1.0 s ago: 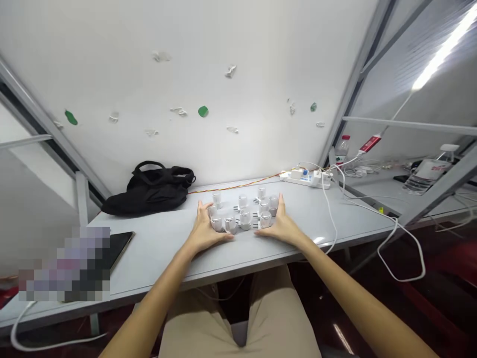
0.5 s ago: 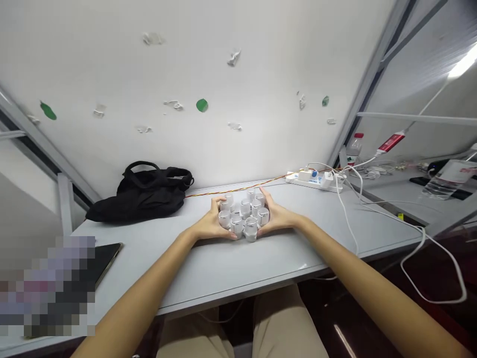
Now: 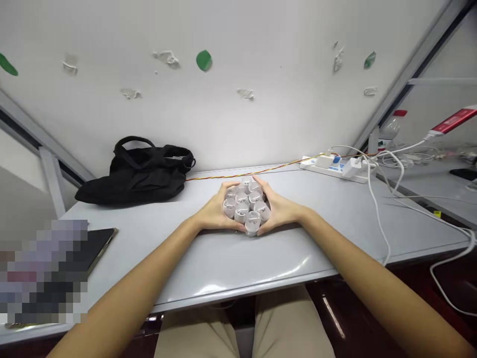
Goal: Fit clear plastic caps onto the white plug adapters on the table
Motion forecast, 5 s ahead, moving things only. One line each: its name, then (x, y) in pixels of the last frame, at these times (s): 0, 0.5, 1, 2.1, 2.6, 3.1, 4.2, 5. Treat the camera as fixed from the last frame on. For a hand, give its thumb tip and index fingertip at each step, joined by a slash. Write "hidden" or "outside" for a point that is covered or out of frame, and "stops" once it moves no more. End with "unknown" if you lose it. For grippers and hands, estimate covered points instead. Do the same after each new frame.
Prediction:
white plug adapter: (262, 211) (267, 212) (269, 214) (278, 216) (278, 216) (279, 214) (262, 252) (265, 254)
white plug adapter: (256, 190) (262, 191) (266, 194) (262, 193) (261, 193) (265, 194) stops
left hand: (246, 233)/(240, 185) (248, 227)/(238, 182) (248, 235)/(238, 181) (248, 230)/(239, 187) (247, 231)/(241, 191) (241, 225)/(231, 180) (259, 267)/(259, 250) (257, 266)/(261, 248)
right hand: (258, 237)/(254, 174) (262, 236)/(258, 180) (265, 236)/(266, 185) (248, 174)/(244, 184) (244, 178)/(249, 184) (273, 222)/(276, 210) (270, 272)/(269, 249) (273, 272)/(272, 250)

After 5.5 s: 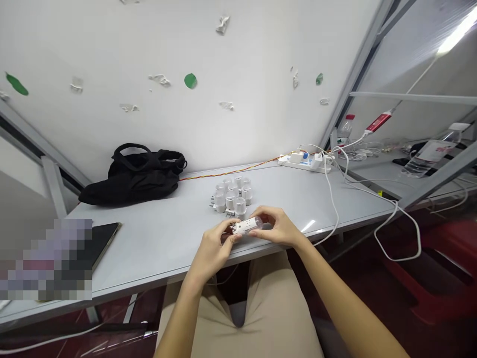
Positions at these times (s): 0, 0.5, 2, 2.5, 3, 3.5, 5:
white plug adapter: (245, 227) (249, 230) (274, 192) stops
white plug adapter: (240, 208) (240, 208) (240, 208) (241, 209) (236, 225) (237, 228) (236, 224)
clear plastic cap: (240, 204) (240, 204) (240, 204) (242, 205) (247, 220) (247, 220) (293, 201)
left hand: (239, 233)/(242, 223) (242, 239)/(246, 228) (278, 204)/(277, 199) (227, 225)/(226, 230) (241, 240)/(232, 216) (238, 237)/(234, 227) (234, 236)/(235, 236)
right hand: (249, 234)/(250, 223) (244, 236)/(260, 233) (281, 181)/(275, 183) (248, 205)/(246, 191) (249, 227)/(244, 214) (242, 231)/(240, 218) (289, 201)/(294, 199)

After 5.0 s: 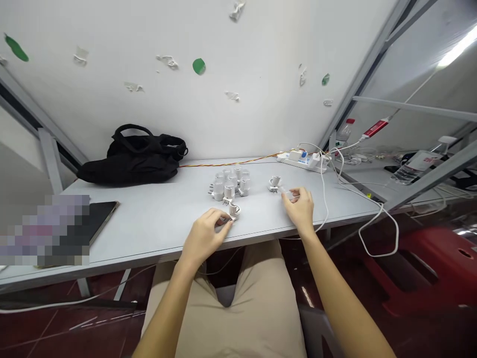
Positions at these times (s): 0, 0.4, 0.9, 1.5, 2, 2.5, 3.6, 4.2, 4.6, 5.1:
white plug adapter: (233, 210) (236, 210) (237, 210) (240, 205) (242, 199) stops
white plug adapter: (244, 187) (244, 187) (244, 187) (249, 188) (263, 199) (261, 199) (239, 212) (251, 212) (260, 207) (260, 204)
clear plastic cap: (244, 183) (244, 183) (244, 183) (250, 184) (265, 194) (264, 194) (274, 197) (280, 198) (287, 197) hidden
left hand: (230, 221)/(231, 222) (232, 224)/(235, 220) (232, 225)/(235, 222) (237, 229)/(239, 215) (241, 228)/(242, 209) (240, 228)/(240, 212) (248, 217)/(243, 211) (248, 221)/(247, 215) (253, 226)/(257, 211) (241, 209)/(236, 205)
right hand: (284, 195)/(289, 193) (285, 197)/(286, 190) (274, 195)/(273, 192) (248, 188)/(245, 180) (259, 197)/(262, 190) (257, 201)/(263, 194) (268, 199)/(269, 191) (270, 199)/(275, 198) (279, 195)/(280, 192) (262, 208)/(265, 199)

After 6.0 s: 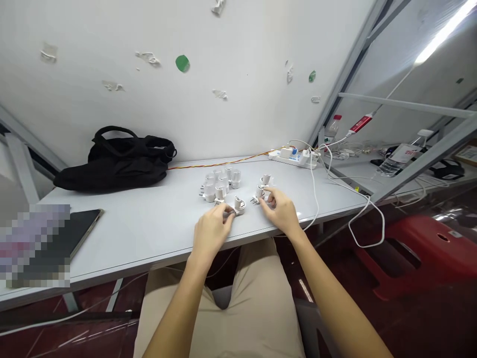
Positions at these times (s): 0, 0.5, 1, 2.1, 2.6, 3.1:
white plug adapter: (238, 206) (244, 206) (247, 200) (255, 194) stops
white plug adapter: (221, 194) (221, 194) (221, 194) (221, 192) (225, 211) (225, 214)
left hand: (231, 215)/(231, 215) (237, 217)/(237, 217) (242, 210)/(241, 211) (221, 206)/(220, 207) (215, 215)/(218, 213) (225, 222)/(225, 208)
right hand: (261, 199)/(262, 190) (263, 199)/(264, 194) (263, 198)/(264, 199) (269, 194)/(276, 188) (231, 217)/(230, 202) (230, 221)/(231, 209)

